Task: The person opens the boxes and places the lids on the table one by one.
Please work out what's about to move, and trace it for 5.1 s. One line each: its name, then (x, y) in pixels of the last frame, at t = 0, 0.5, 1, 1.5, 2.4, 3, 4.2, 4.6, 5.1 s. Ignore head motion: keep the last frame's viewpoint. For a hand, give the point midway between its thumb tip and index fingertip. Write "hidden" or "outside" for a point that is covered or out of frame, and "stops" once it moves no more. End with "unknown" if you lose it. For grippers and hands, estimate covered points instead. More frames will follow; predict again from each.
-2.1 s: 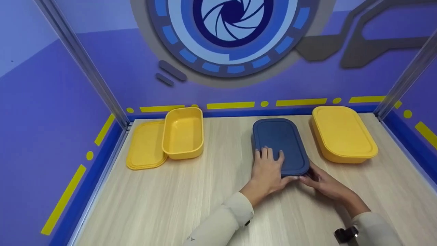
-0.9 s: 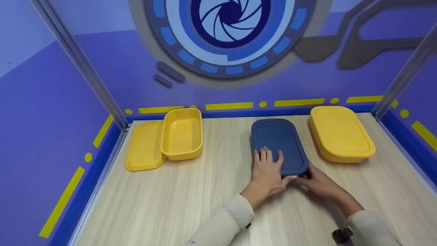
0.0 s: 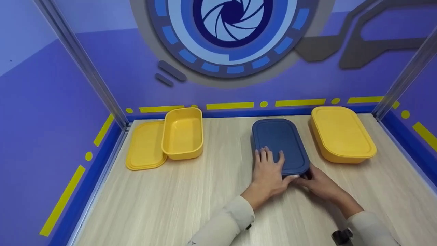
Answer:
dark blue lid: (280, 146) (280, 146) (280, 146) (279, 146) (280, 146) (280, 145) (269, 130) (261, 124) (248, 136)

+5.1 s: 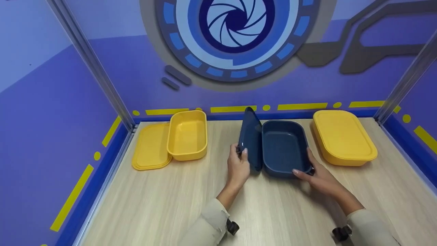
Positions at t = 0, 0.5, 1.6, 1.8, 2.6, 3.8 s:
dark blue lid: (251, 138) (242, 142) (241, 146) (241, 146) (239, 145) (234, 142)
left hand: (246, 149) (231, 152) (235, 167) (237, 167) (238, 166) (236, 164)

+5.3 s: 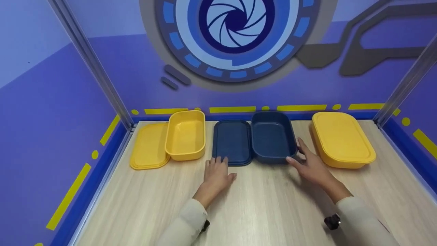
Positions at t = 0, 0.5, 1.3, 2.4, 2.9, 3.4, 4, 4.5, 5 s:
large yellow lid: (343, 137) (343, 137) (343, 136) (334, 159) (335, 159) (334, 159) (332, 156) stops
large yellow box: (341, 147) (341, 147) (340, 145) (331, 166) stops
left hand: (234, 168) (229, 171) (234, 179) (282, 192) (314, 184) (313, 177) stops
right hand: (295, 149) (333, 153) (337, 154) (323, 181) (323, 182) (323, 182) (323, 176) stops

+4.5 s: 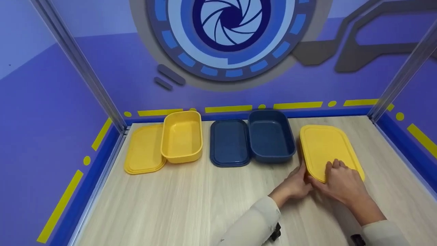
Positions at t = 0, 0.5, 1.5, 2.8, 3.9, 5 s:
large yellow lid: (331, 154) (331, 154) (331, 154) (332, 155) (332, 153) (340, 134)
right hand: (321, 177) (321, 175) (316, 176) (319, 178) (318, 177) (351, 155)

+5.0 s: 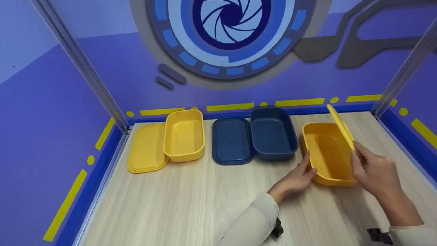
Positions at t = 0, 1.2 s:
large yellow lid: (343, 130) (372, 138)
right hand: (353, 151) (401, 144)

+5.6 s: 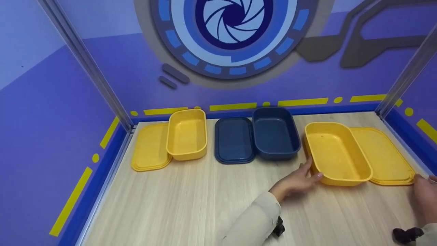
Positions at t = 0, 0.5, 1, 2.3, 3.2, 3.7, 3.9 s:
large yellow box: (337, 154) (337, 154) (337, 154) (335, 151) (322, 131) stops
left hand: (318, 166) (317, 166) (317, 169) (269, 202) (257, 200) (250, 195) (248, 193)
right hand: (431, 180) (413, 188) (381, 188) (352, 177) (335, 153) (343, 156) (362, 164)

